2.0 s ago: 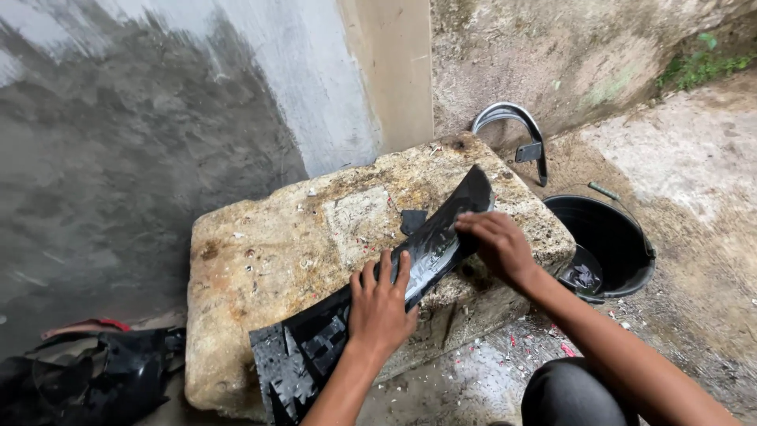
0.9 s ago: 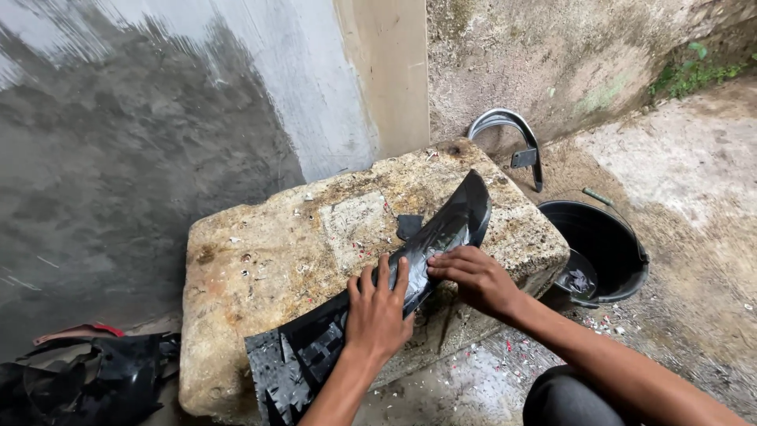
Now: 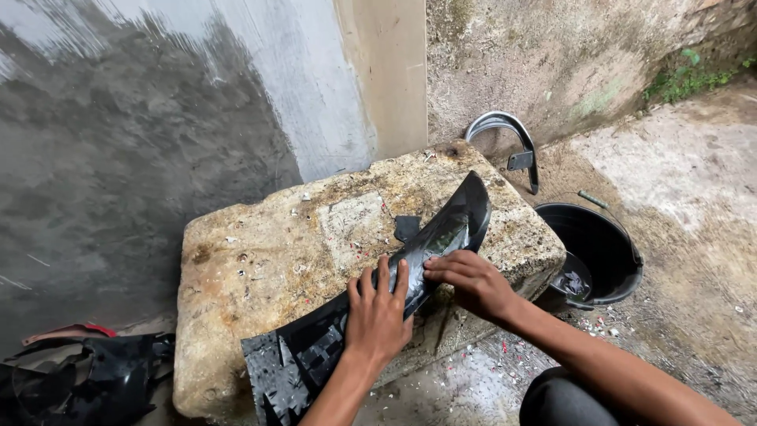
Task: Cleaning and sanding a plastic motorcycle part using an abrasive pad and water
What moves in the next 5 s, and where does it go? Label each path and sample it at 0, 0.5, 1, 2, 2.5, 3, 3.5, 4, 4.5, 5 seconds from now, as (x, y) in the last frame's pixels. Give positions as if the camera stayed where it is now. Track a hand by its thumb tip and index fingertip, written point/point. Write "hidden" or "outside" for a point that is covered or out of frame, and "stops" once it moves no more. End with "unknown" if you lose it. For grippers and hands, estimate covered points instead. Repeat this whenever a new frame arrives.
small abrasive pad: (432, 267) (441, 259) (454, 236) (456, 234) (443, 255) (436, 263) (437, 247) (445, 227) (442, 233) (432, 258)
right hand: (441, 281)/(426, 274) (448, 271)/(433, 263) (460, 249)/(447, 238) (460, 247)/(449, 232) (454, 263)/(437, 259) (443, 281)/(427, 267) (442, 265)/(428, 248) (453, 239)/(439, 228) (452, 244)/(436, 235) (442, 271)/(424, 261)

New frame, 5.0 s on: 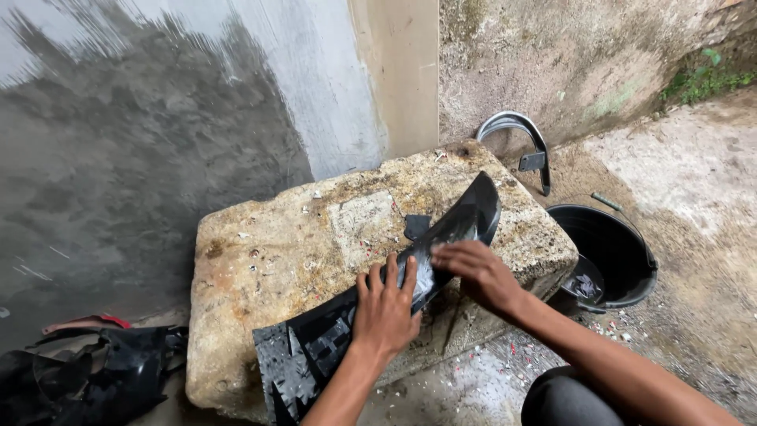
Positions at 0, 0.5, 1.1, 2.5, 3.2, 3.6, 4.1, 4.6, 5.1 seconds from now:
small abrasive pad: (439, 254) (439, 257) (453, 226) (435, 263) (461, 237) (463, 234) (451, 257) (454, 253) (491, 215)
right hand: (448, 267)/(431, 257) (457, 265)/(437, 265) (459, 242)/(449, 232) (448, 273)/(431, 273) (478, 246)/(459, 235) (479, 245)/(464, 230) (456, 271)/(442, 261) (465, 265)/(447, 262) (501, 221)/(490, 215)

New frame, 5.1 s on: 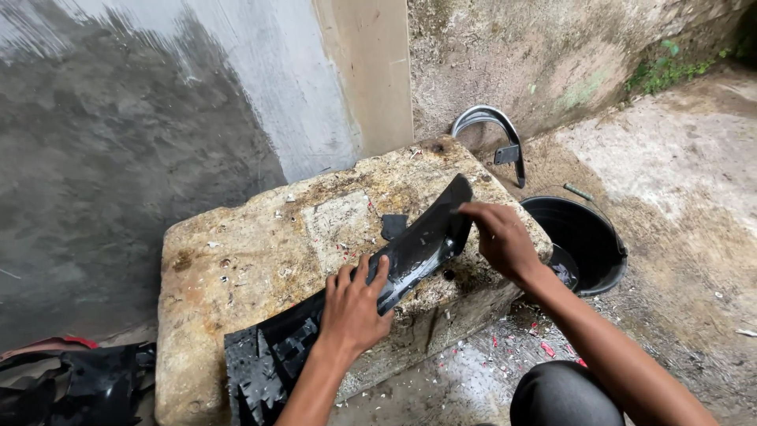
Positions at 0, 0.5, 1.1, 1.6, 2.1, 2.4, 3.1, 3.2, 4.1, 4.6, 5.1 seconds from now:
small abrasive pad: (461, 211) (456, 229) (448, 246) (448, 234) (455, 225) (450, 231) (443, 241) (453, 225) (453, 228) (444, 247) (448, 239)
right hand: (472, 216)/(460, 210) (473, 239)/(450, 231) (464, 251)/(442, 256) (460, 241)/(443, 243) (463, 234)/(446, 232) (459, 240)/(444, 240) (458, 250)/(443, 251) (458, 234)/(447, 232) (464, 238)/(450, 236) (458, 254)/(440, 257) (463, 245)/(445, 251)

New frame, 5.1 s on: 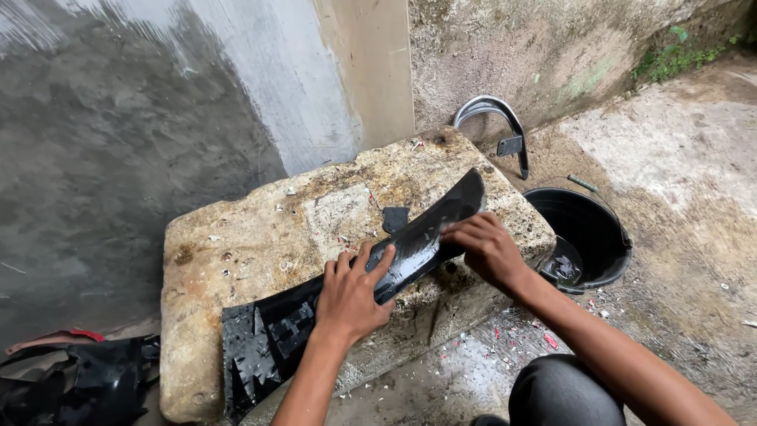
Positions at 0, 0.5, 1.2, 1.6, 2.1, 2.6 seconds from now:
small abrasive pad: (448, 231) (456, 214) (449, 227) (450, 227) (457, 220) (444, 239)
right hand: (463, 237)/(445, 243) (464, 224)/(455, 223) (462, 236)/(446, 235) (460, 237)/(444, 234) (471, 231)/(455, 227) (464, 245)/(444, 246)

